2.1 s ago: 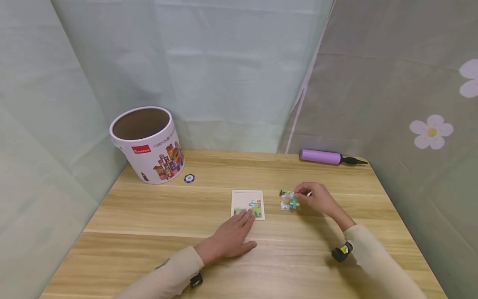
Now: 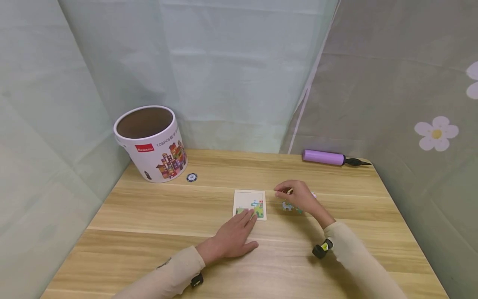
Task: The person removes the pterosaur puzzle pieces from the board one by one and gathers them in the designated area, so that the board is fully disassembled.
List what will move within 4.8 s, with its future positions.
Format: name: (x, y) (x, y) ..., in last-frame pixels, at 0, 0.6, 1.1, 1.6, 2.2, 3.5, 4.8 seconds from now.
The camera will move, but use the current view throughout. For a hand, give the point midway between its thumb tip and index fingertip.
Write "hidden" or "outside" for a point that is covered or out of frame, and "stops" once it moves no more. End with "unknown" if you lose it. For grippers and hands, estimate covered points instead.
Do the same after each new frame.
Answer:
blue puzzle piece with red spot: (258, 204) (258, 204) (256, 203) (256, 204) (256, 204) (277, 199) (313, 208)
right hand: (267, 193) (249, 200) (247, 203) (247, 204) (247, 202) (268, 194) (305, 205)

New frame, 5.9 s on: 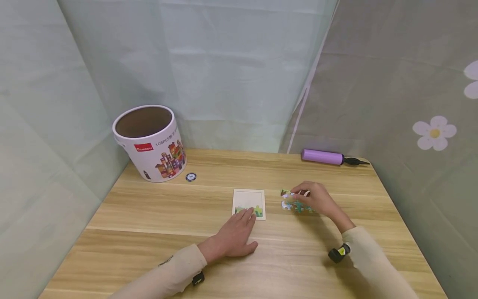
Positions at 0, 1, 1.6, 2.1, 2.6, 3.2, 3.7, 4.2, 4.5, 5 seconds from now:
green and purple corner puzzle piece: (239, 210) (239, 210) (239, 210) (239, 212) (239, 211) (244, 206) (268, 203) (284, 214) (287, 217) (288, 219)
right hand: (285, 195) (249, 200) (233, 205) (230, 209) (231, 209) (236, 201) (260, 198) (278, 208) (280, 212) (280, 215)

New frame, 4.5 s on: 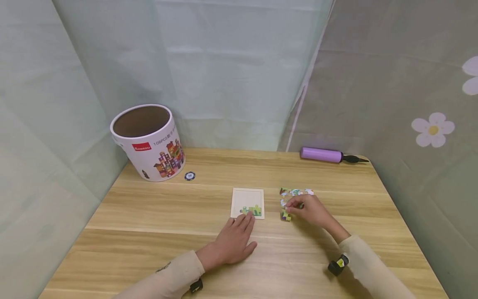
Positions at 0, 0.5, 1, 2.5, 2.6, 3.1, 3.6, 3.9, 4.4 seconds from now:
right hand: (279, 211) (279, 213) (279, 208) (237, 207) (236, 208) (235, 211) (236, 210) (235, 209) (246, 202)

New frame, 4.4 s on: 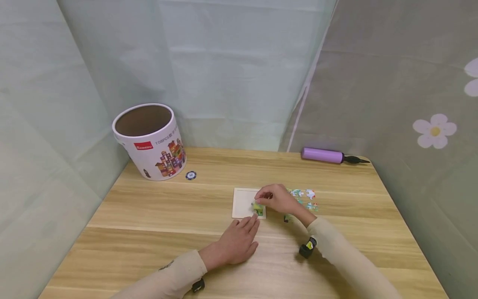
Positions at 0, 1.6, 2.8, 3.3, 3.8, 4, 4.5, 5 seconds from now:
light green edge puzzle piece: (257, 207) (300, 218) hidden hidden hidden hidden hidden hidden
right hand: (248, 202) (291, 215) (260, 208) (254, 206) (250, 207) stops

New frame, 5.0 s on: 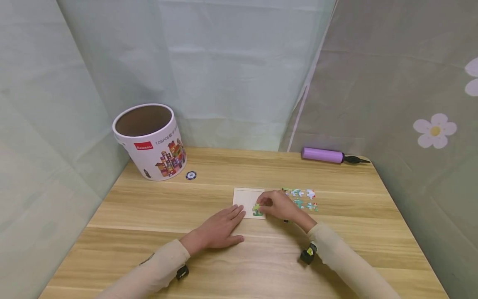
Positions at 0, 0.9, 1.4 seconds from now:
green leafy corner puzzle piece: (258, 210) (290, 202) (309, 215)
right hand: (250, 207) (282, 205) (303, 208)

